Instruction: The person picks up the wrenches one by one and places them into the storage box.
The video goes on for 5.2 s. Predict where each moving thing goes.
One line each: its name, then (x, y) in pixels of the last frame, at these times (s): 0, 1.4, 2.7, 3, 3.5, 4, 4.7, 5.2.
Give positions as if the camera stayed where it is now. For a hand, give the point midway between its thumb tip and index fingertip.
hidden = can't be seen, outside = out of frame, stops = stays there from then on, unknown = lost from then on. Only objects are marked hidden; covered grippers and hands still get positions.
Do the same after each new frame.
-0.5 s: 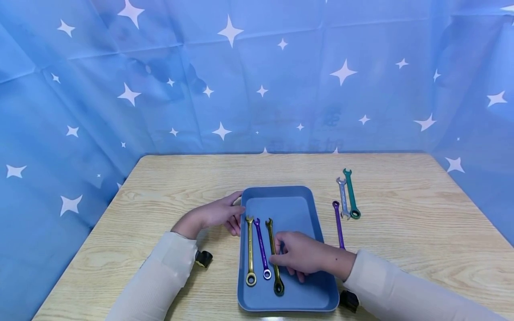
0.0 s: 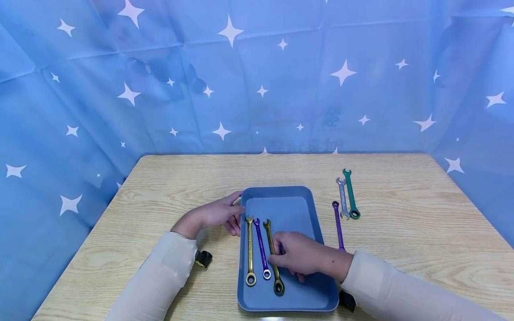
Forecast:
right hand: (279, 259) (278, 259) (319, 223) (333, 220) (341, 221) (343, 223) (347, 226) (344, 230)

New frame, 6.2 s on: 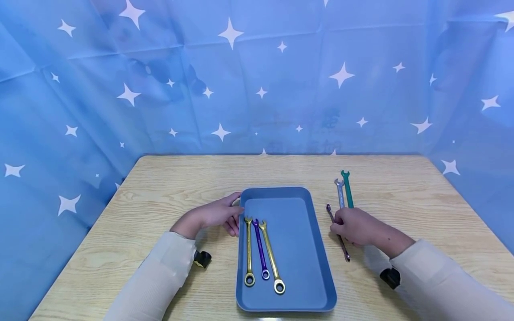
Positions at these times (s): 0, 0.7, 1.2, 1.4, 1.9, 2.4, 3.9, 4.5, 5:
purple ratchet wrench: (337, 232) (338, 231) (338, 231) (339, 231) (336, 226) (332, 228) (288, 239) (281, 244) (282, 246)
right hand: (342, 231) (341, 230) (342, 230) (342, 229) (341, 223) (335, 225) (294, 236) (288, 243) (288, 245)

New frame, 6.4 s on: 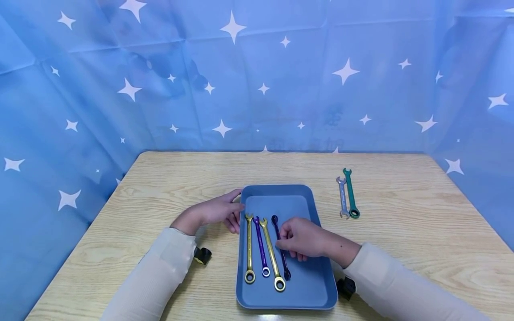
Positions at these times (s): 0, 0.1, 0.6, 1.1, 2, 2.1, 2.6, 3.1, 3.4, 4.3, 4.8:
right hand: (287, 247) (287, 248) (286, 248) (286, 249) (291, 227) (293, 224) (319, 206) (341, 198) (348, 196) (350, 200) (348, 203)

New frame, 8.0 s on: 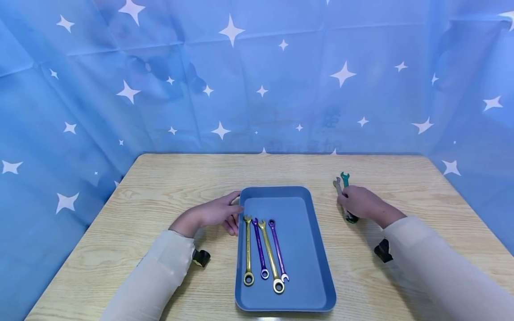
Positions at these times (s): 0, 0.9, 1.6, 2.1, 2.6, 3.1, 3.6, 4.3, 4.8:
silver open-end wrench: (341, 198) (335, 197) (323, 201) (316, 206) (311, 207) (309, 210) (305, 217) (297, 222) (292, 228)
right hand: (348, 202) (344, 202) (329, 206) (320, 212) (314, 215) (311, 210) (311, 217) (302, 222) (295, 224)

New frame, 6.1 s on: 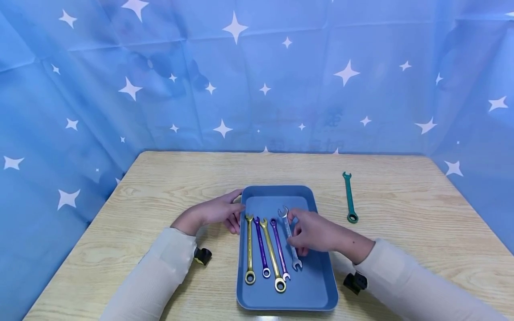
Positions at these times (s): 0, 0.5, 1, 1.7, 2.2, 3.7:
right hand: (294, 234) (293, 235) (292, 237) (290, 240) (289, 241) (296, 222)

